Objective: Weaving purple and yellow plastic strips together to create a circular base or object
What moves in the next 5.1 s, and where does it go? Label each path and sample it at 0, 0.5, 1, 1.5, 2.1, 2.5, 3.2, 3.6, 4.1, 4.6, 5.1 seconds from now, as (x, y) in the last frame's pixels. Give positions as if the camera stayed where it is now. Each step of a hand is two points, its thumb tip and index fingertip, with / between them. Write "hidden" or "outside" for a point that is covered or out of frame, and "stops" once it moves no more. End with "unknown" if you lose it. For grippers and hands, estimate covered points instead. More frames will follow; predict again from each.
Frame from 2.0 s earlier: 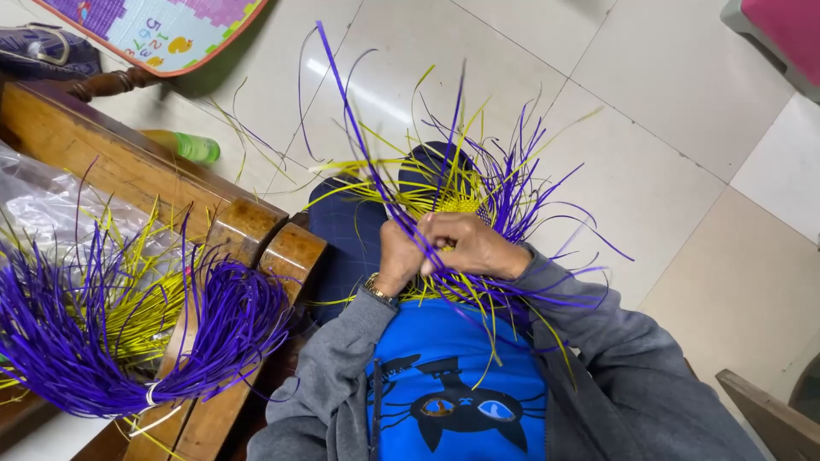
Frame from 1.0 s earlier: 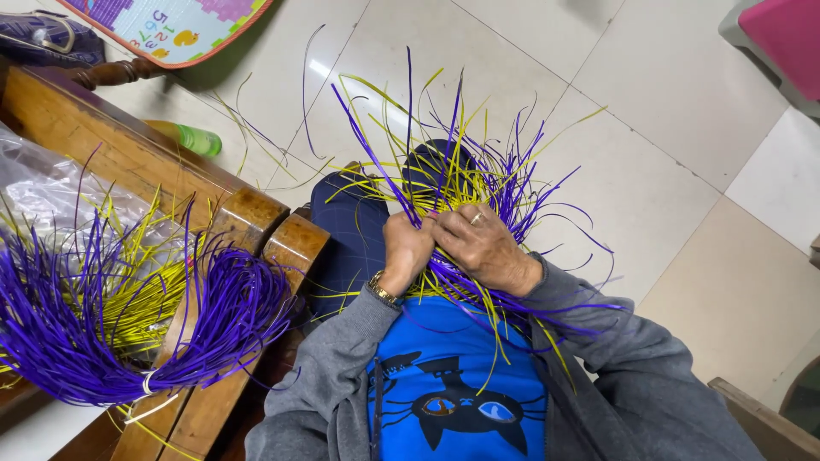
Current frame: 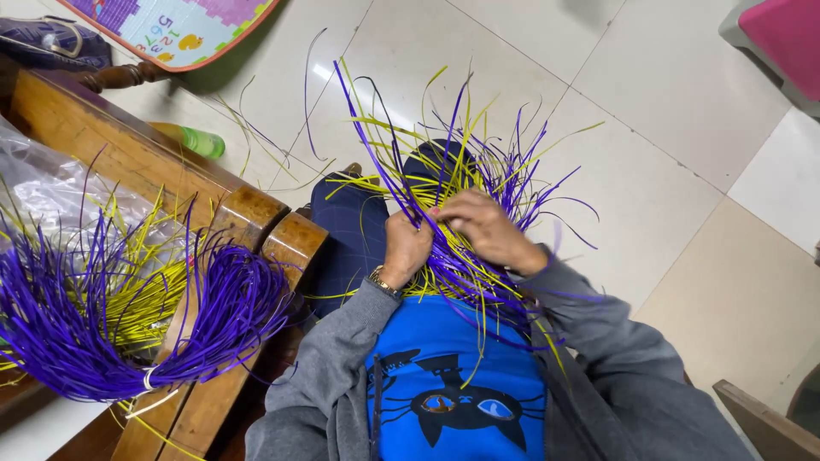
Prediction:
purple and yellow woven piece: (457, 225) (461, 222) (461, 217) (462, 215) (461, 205) (461, 202) (463, 197) (465, 198) stops
left hand: (437, 209)/(433, 226) (437, 209)/(433, 224) (428, 203)/(428, 222) (433, 202)/(428, 217) (424, 194)/(418, 212) (439, 195)/(405, 166) (439, 201)/(387, 162) (456, 285)/(458, 238) (379, 224)/(448, 211) (377, 225)/(447, 218) (399, 234)/(422, 227)
right hand: (456, 217)/(436, 221) (473, 286)/(467, 299) (412, 280)/(425, 208) (412, 271)/(432, 198) (420, 261)/(440, 196) (422, 252)/(440, 199) (423, 259)/(440, 199) (443, 269)/(437, 221) (429, 257)/(433, 238) (428, 255)/(433, 232) (405, 269)/(426, 261)

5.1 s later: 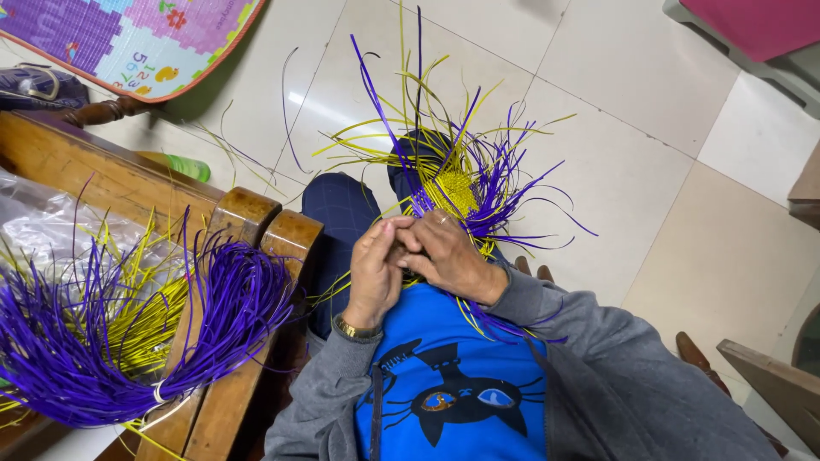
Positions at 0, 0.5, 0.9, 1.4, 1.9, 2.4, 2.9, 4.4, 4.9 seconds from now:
single purple plastic strip: hidden hidden hidden hidden hidden hidden hidden (338, 303) (360, 230)
left hand: (387, 225)/(409, 217) (418, 245)/(423, 236) (426, 267)/(432, 251) (426, 284)/(428, 267) (262, 334)/(247, 315) (239, 327)/(219, 319) (228, 331)/(224, 319) (387, 318)/(399, 307) (395, 414)/(411, 424)
right hand: (396, 259)/(416, 249) (406, 267)/(404, 257) (407, 286)/(409, 289) (399, 294)/(408, 302) (370, 257)/(371, 246) (307, 287)/(301, 278) (273, 291)/(261, 289) (405, 290)/(390, 282) (463, 165)/(456, 176)

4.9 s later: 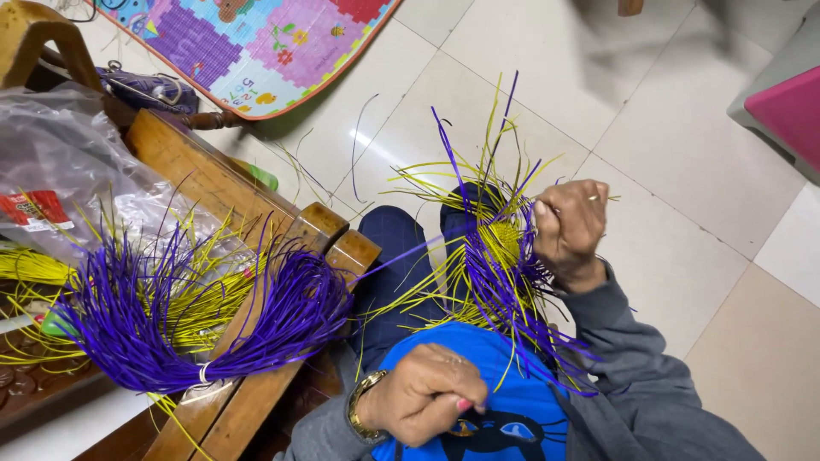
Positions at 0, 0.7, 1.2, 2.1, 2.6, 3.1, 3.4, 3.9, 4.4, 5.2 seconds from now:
single purple plastic strip: (442, 239) (484, 272) (514, 294) (501, 296) (551, 187) (587, 176) (576, 193) (523, 88) (756, 334) (536, 307)
left hand: (464, 399)/(480, 410) (472, 398)/(484, 407) (460, 329)/(474, 327) (466, 339)/(482, 338) (426, 335)/(440, 334) (461, 313)/(469, 315) (448, 351)/(458, 359) (373, 312)/(371, 320) (468, 279)/(473, 281) (470, 312)/(476, 264)
right hand: (548, 201)/(539, 208) (448, 297)/(444, 256) (466, 286)/(466, 247) (508, 256)/(495, 249) (614, 149)/(621, 140) (464, 302)/(457, 293) (517, 219)/(503, 212) (613, 155)/(610, 152) (595, 226)/(600, 225) (684, 206)/(669, 202)

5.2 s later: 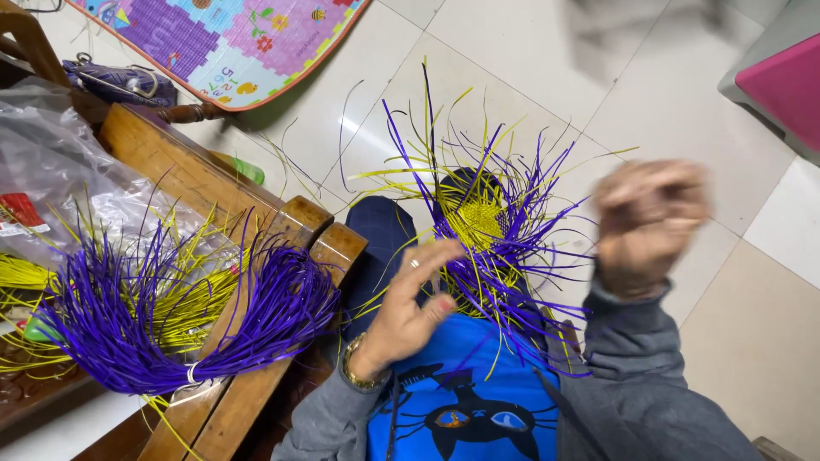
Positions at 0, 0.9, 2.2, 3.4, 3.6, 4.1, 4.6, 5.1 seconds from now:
purple and yellow woven piece: (475, 229) (475, 229) (468, 239) (476, 248) (476, 247) (484, 258) (482, 253) (481, 250)
single purple plastic strip: (525, 295) (562, 257) (455, 251) hidden hidden hidden hidden hidden
left hand: (457, 302)/(464, 254) (437, 270)/(438, 275) (448, 225)/(446, 227) (457, 242)/(459, 245) (455, 240)/(458, 244) (455, 243)/(457, 240) stops
right hand: (669, 184)/(654, 181) (650, 250)/(641, 245) (461, 249)/(451, 245) (470, 244)/(469, 245) (471, 244)/(473, 251) (484, 215)/(482, 246) (462, 242)/(465, 242) (466, 247)/(474, 250)

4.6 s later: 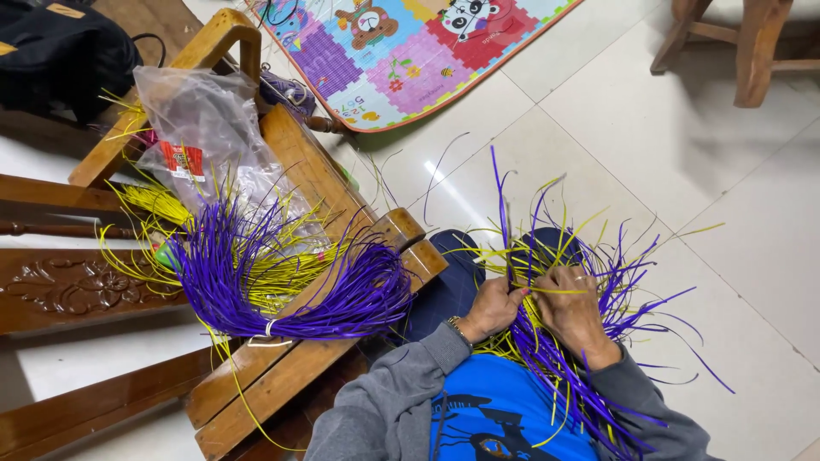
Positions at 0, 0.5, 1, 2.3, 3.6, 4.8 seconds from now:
right hand: (533, 289)/(536, 290) (533, 296)/(540, 301) (529, 300)/(519, 304) (513, 311)/(508, 296) (526, 299)/(528, 300) (561, 326)/(562, 330)

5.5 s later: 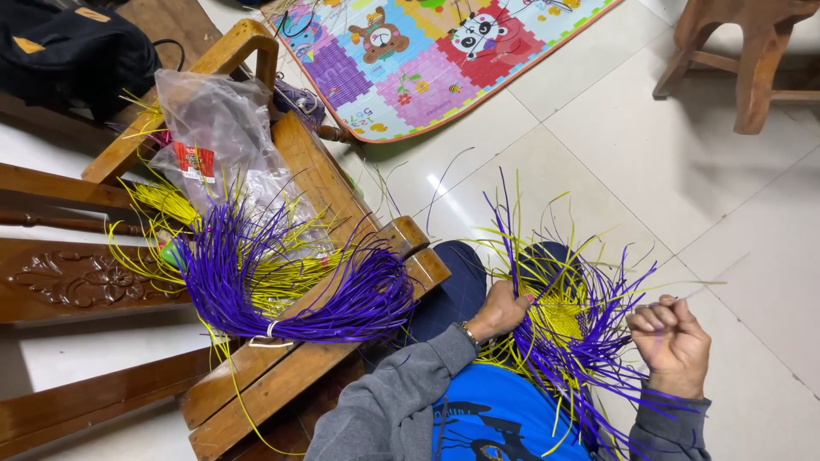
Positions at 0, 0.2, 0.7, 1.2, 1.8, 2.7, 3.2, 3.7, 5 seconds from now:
purple and yellow woven piece: (556, 319) (557, 316) (557, 320) (552, 318) (544, 309) (551, 309) (539, 312) (542, 311) (549, 313)
left hand: (528, 299)/(524, 307) (529, 296)/(527, 305) (531, 293)/(531, 302) (532, 290)/(531, 297) (522, 281)/(511, 283) (530, 275)/(537, 275) (497, 291)/(494, 298) (529, 283)/(523, 290) (535, 301)/(534, 298)
right hand: (684, 297)/(676, 302) (705, 304)/(742, 299) (525, 324)/(540, 309) (517, 340)/(532, 300) (519, 324)/(543, 295) (521, 322)/(545, 297) (519, 324)/(543, 299) (520, 323)/(544, 297) (547, 305)/(542, 309)

